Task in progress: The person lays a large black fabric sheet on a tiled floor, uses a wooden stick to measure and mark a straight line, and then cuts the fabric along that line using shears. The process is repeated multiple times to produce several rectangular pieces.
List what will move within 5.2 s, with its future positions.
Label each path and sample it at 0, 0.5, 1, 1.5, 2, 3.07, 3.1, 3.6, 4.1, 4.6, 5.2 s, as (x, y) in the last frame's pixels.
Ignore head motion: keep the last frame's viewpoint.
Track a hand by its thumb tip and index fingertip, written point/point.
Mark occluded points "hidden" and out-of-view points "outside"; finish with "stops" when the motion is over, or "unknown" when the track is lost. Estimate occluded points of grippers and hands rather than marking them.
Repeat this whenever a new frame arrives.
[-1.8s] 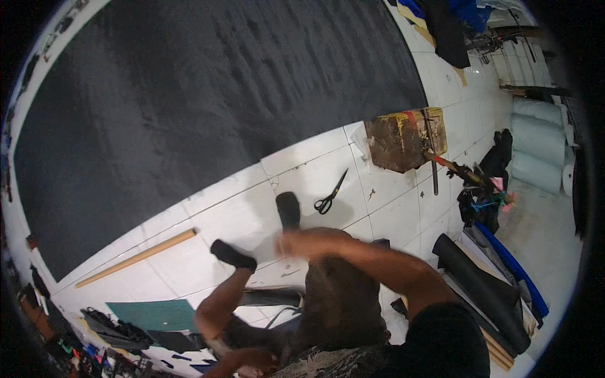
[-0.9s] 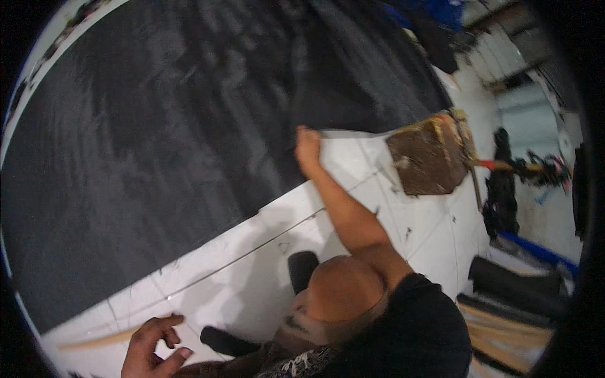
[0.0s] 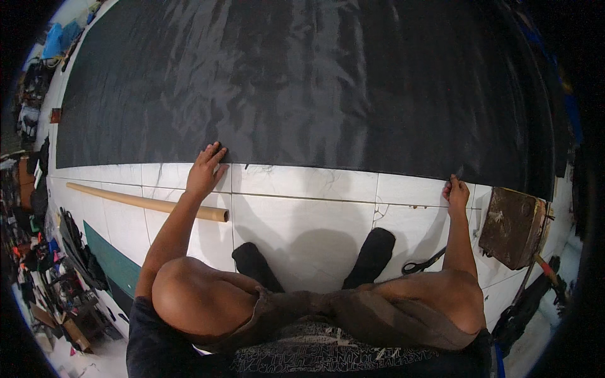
large black fabric sheet: (284, 66) (293, 64) (186, 35) stops
long tan tube stick: (144, 202) (144, 202) (144, 202) (144, 202) (144, 202) (162, 116) (165, 113) (180, 29) outside outside (124, 149)
left hand: (224, 166)/(223, 149) (228, 165)/(226, 147) (241, 165)/(242, 147) (242, 164)/(246, 150) (216, 155)/(207, 144) (181, 129)/(163, 131) (179, 130)/(158, 131) (185, 135)/(164, 135) (213, 142)/(192, 134) stops
right hand: (452, 173)/(451, 183) (454, 169)/(453, 179) (416, 167)/(425, 154) (376, 171)/(373, 147) (413, 169)/(421, 151) (254, 152)/(247, 129) (252, 151)/(244, 130) (256, 58)/(257, 42) (416, 97)/(423, 92) (388, 103)/(400, 90) (182, 139)/(171, 124)

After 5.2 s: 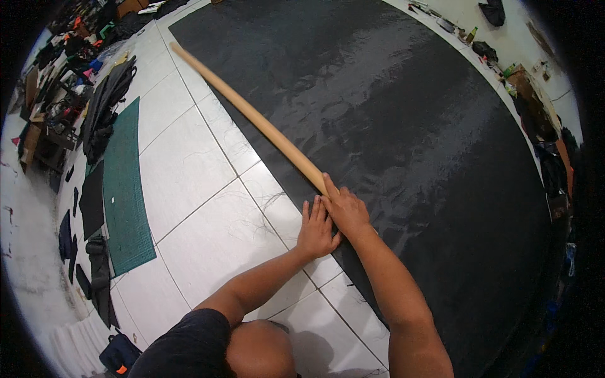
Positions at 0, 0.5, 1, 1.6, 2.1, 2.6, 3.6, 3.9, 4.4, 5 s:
large black fabric sheet: (388, 123) (388, 123) (388, 123) (388, 123) (388, 123) (388, 123) (388, 123) (436, 215) (430, 231) (439, 238)
long tan tube stick: (260, 123) (347, 71) (489, 177) (512, 303) (349, 195) (239, 219) (205, 184) stops
right hand: (324, 198)/(330, 174) (381, 147)/(389, 133) (469, 254)/(478, 246) (454, 352)/(465, 349) (370, 344)/(383, 329) (361, 354)/(369, 342) outside outside outside (366, 366)/(358, 370)

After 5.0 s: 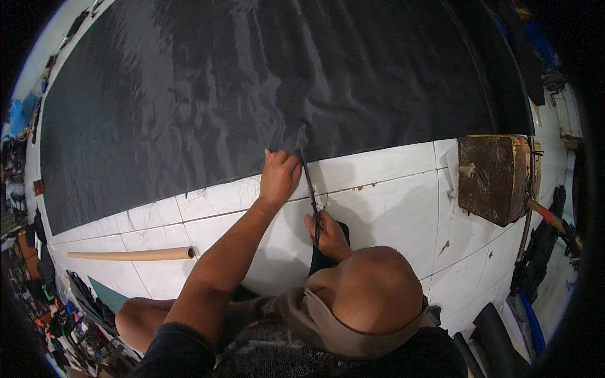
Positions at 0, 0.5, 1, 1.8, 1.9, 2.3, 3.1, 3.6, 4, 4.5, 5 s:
black shears: (313, 198) (309, 187) (306, 163) (297, 113) (294, 98) (286, 75) (270, 6) (271, 6) (273, 20) outside outside
left hand: (297, 167)/(297, 163) (296, 168)/(297, 165) (293, 178)/(295, 164) (293, 194)/(295, 166) (293, 195)/(296, 167) (295, 199)/(295, 172) (298, 202)/(298, 177) (266, 46)/(251, 31) (270, 57)/(254, 41) (274, 66)/(258, 52) (275, 66)/(259, 54)
right hand: (306, 217)/(315, 225) (304, 213)/(312, 223) (298, 188)/(309, 198) (287, 125)/(298, 144) (285, 107)/(294, 127) (277, 86)/(289, 105) (261, 7)/(269, 21) (266, 10)/(271, 24) (265, 26)/(271, 39) outside/(269, 3) outside

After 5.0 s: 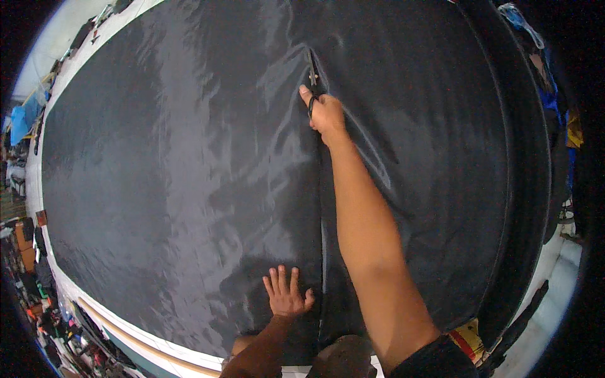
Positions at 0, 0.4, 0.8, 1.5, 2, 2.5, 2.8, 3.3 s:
black shears: (313, 81) (304, 85) (314, 79) outside (398, 132) (393, 215) (406, 252) (376, 360)
left hand: (308, 289)/(294, 270) (281, 88)/(263, 69) (288, 96)/(271, 75) (289, 114)/(272, 94) (290, 110)/(272, 89) (259, 77)/(243, 61) (198, 304)/(190, 285) (181, 363)/(180, 363)
right hand: (301, 90)/(312, 110) (297, 95)/(307, 115) (299, 89)/(307, 111) outside (371, 143)/(395, 141) (374, 230)/(402, 227) (386, 277)/(398, 268) (357, 367)/(361, 364)

